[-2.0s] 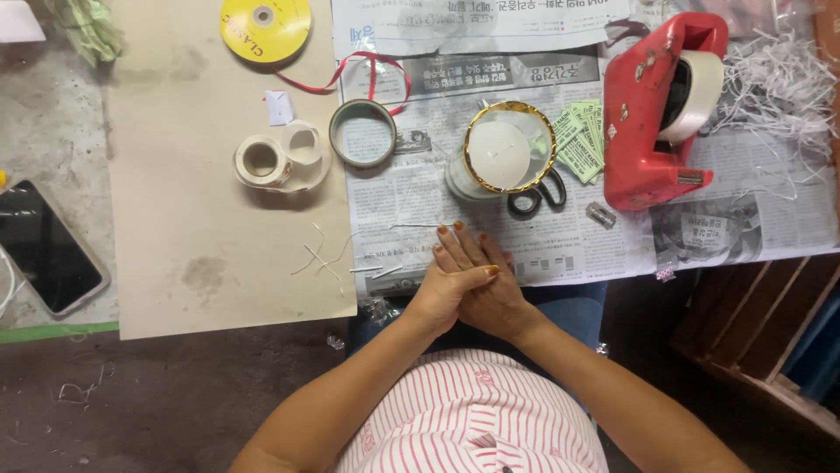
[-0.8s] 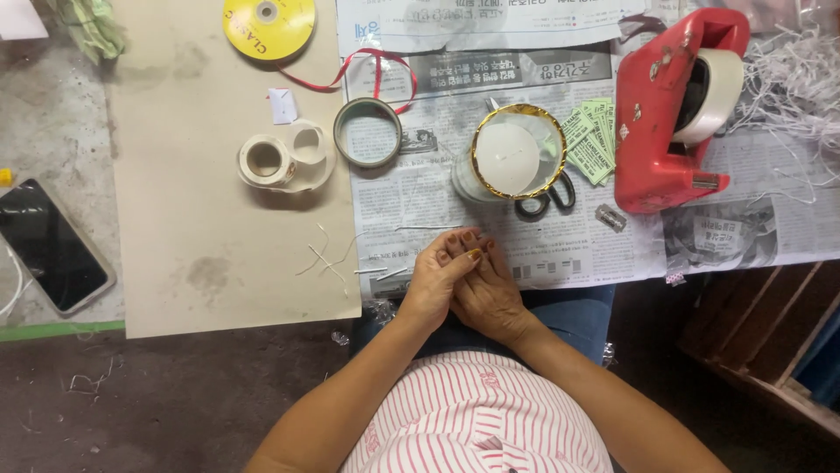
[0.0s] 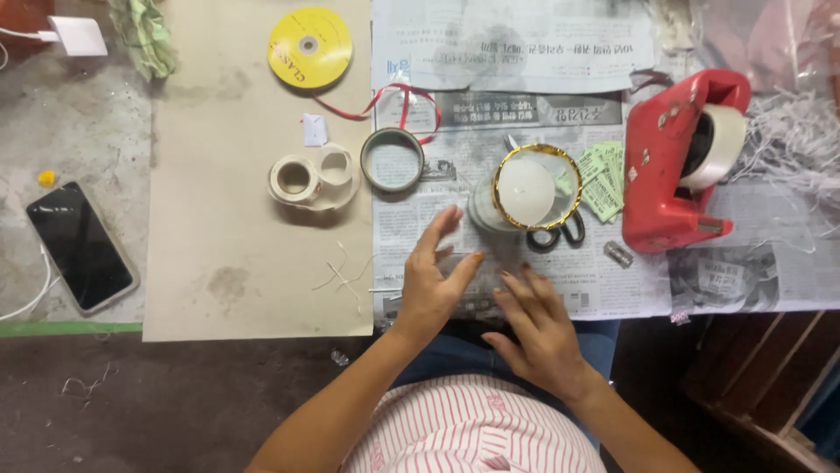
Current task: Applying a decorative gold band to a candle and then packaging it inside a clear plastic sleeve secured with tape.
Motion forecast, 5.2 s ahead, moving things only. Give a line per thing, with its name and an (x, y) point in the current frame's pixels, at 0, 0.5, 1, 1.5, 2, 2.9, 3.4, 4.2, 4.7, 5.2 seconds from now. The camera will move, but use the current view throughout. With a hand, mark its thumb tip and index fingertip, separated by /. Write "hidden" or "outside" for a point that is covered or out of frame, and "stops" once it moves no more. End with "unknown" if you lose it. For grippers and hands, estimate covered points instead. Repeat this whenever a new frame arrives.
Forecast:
white candle in glass jar with gold band: (525, 192) (505, 171) (505, 172) (495, 160) (505, 148) stops
clear plastic sleeve: hidden hidden hidden hidden (763, 4) outside outside (563, 355) (305, 93) (355, 95)
left hand: (485, 258)/(458, 207) (534, 205)/(465, 153) (476, 233)/(446, 165) (523, 207)/(456, 135) (445, 242)/(404, 185) (412, 249)/(395, 210) (430, 261)/(422, 227) (525, 364)/(536, 360) (315, 126)/(324, 143) (314, 152)/(271, 111)
right hand: (482, 332)/(496, 293) (542, 318)/(548, 297) (566, 300)/(571, 276) (741, 274)/(745, 252) (708, 67)/(728, 45) outside outside (662, 334)/(634, 297) (619, 320)/(603, 302) (580, 308)/(567, 291)

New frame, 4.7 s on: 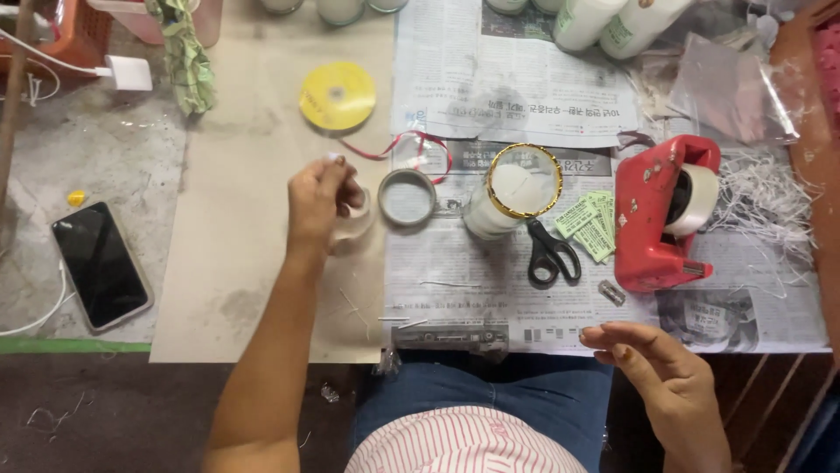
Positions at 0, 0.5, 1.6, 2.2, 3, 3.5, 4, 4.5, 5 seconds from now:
white candle in glass jar with gold band: (512, 193) (512, 193) (512, 193) (512, 193) (512, 193) (512, 193) (512, 193) (511, 183) (465, 271)
clear plastic sleeve: (344, 131) (381, 134) stops
left hand: (343, 160)/(349, 175) (340, 182)/(307, 144) (488, 208)/(489, 194) (432, 308)/(435, 283) unknown
right hand: (618, 346)/(603, 330) (581, 335)/(568, 319) (541, 371)/(539, 349) (658, 378)/(651, 353) unknown

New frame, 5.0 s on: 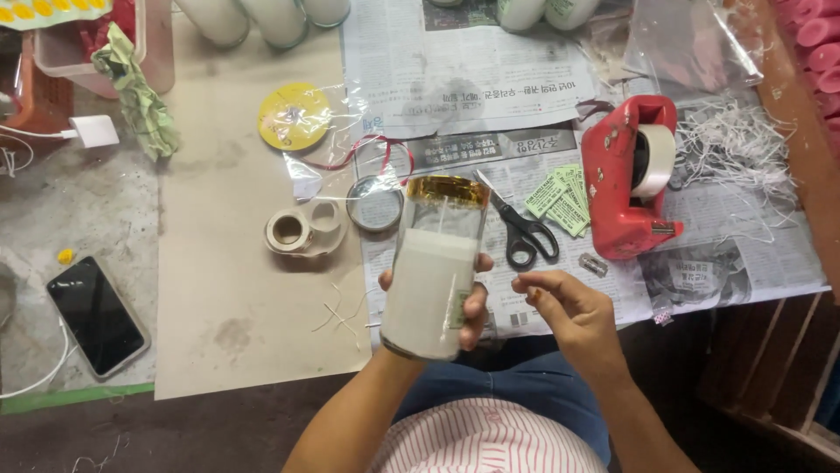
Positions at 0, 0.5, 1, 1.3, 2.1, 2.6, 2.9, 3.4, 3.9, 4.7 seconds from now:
white candle in glass jar with gold band: (434, 269) (459, 289) (482, 212) stops
clear plastic sleeve: (337, 150) (337, 150) (337, 150) (340, 149) (343, 168) (371, 196) (381, 208) (400, 241) (457, 323) (452, 319)
left hand: (385, 285)/(493, 260) (414, 291)/(495, 288) (377, 228)/(361, 194) (382, 223)/(363, 196) (365, 200)/(358, 206) (415, 275)/(401, 255) (426, 282)/(411, 273) (443, 284)/(434, 283) (448, 327)/(446, 304) (436, 266)/(419, 263)
right hand: (532, 293)/(517, 278) (512, 267)/(490, 196) (464, 244)/(537, 172) (486, 262)/(558, 196) (393, 255)/(396, 239) (407, 251)/(415, 259) (420, 261)/(430, 273) (440, 270)/(447, 278) (454, 294)/(461, 292) (437, 387)/(449, 383)

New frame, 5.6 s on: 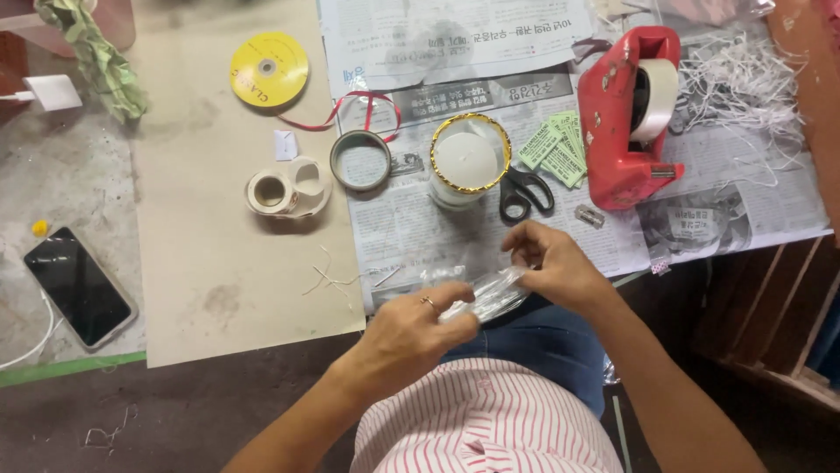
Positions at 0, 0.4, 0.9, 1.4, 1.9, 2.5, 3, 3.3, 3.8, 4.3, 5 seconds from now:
white candle in glass jar with gold band: (466, 162) (466, 162) (552, 167) (497, 216) (462, 172) (458, 171) (458, 171) (458, 171) (458, 171) (473, 174) (423, 211)
clear plastic sleeve: (479, 294) (391, 230) (445, 227) (439, 239) (433, 203) (454, 180) (450, 134) (448, 145) (460, 142) (461, 152) (412, 201)
left hand: (453, 308)/(464, 310) (336, 219)/(350, 207) (406, 238)/(417, 219) (454, 236)/(452, 191) (425, 208)/(423, 159) (411, 165)/(397, 142) (373, 131)/(363, 113) (405, 183)/(426, 126) (469, 184)/(443, 190) (464, 111)/(427, 153) (345, 136)/(373, 155)
right hand: (511, 279)/(503, 249) (438, 204)/(453, 119) (567, 186)/(631, 121) (508, 247)/(567, 193) (448, 217)/(472, 124) (508, 146)/(500, 139) (551, 91)/(546, 90) (529, 166)/(514, 95) (516, 44)/(500, 41) (507, 191)/(496, 176) (509, 196)/(503, 194)

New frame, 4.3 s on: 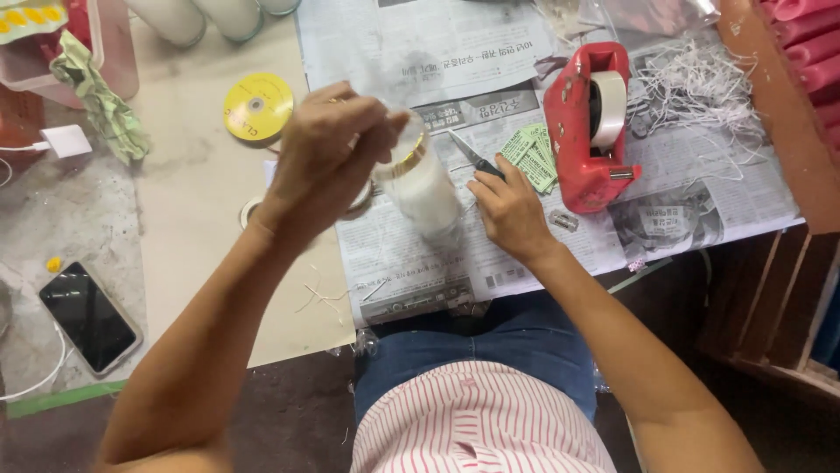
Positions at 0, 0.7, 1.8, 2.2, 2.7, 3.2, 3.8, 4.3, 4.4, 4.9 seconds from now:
white candle in glass jar with gold band: (417, 177) (385, 216) (424, 222) (423, 218) (415, 217) (425, 214) (430, 219) stops
clear plastic sleeve: (409, 160) (376, 208) (407, 227) (406, 222) (396, 222) (412, 218) (417, 222) stops
left hand: (408, 123)/(380, 163) (287, 150)/(320, 166) (334, 266)/(326, 254) (304, 220)/(298, 231) (287, 221)/(261, 213) (395, 222)/(388, 215) (393, 221)/(388, 225) (390, 226)/(379, 235) (392, 226)/(379, 236) (384, 219)/(388, 214)
right hand: (482, 198)/(471, 184) (478, 201)/(472, 200) (526, 202)/(516, 199) (525, 196)/(520, 195) (516, 185)/(511, 181) (473, 220)/(471, 172) (478, 207)/(475, 201) (482, 210)/(484, 208) (482, 211)/(488, 209) (481, 206)/(491, 211)

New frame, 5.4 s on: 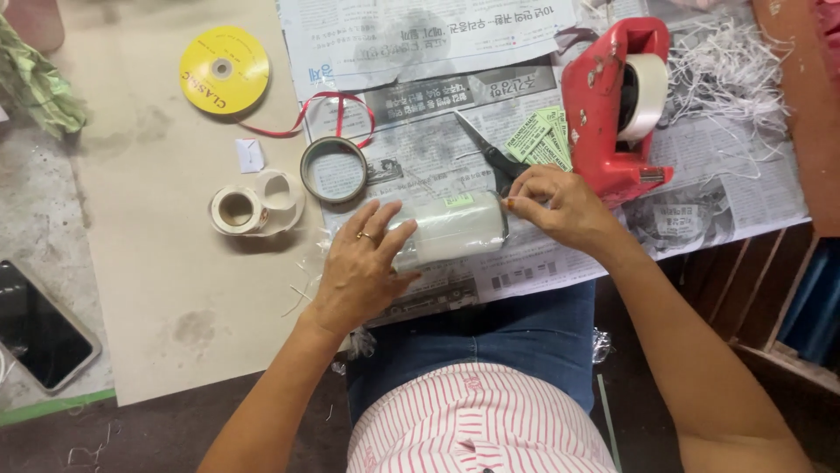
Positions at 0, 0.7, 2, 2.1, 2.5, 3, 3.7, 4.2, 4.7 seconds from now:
white candle in glass jar with gold band: (444, 230) (443, 230) (438, 227) (436, 227) (440, 228) (439, 229) (441, 232) (435, 230) (427, 233)
clear plastic sleeve: (430, 233) (431, 234) (425, 232) (424, 232) (426, 232) (426, 233) (427, 237) (419, 235) (401, 239)
small piece of clear tape: hidden (645, 161) (487, 200) (481, 202) (465, 189) hidden hidden hidden hidden
small piece of clear tape: hidden hidden hidden hidden hidden hidden (654, 191) (526, 244) (394, 230)
left hand: (417, 267)/(414, 222) (408, 267)/(406, 222) (404, 269)/(406, 219) (404, 269)/(407, 219) (404, 265)/(405, 221) (410, 267)/(398, 224) (410, 268)/(400, 220) (407, 269)/(389, 221) (406, 271)/(379, 215)
right hand: (512, 203)/(521, 216) (657, 167)/(654, 159) (490, 210)/(487, 200) (482, 213)/(483, 198) (464, 191)/(468, 157) (683, 141)/(681, 139) (654, 200)/(656, 200) (532, 250)/(526, 243) (395, 238)/(396, 222)

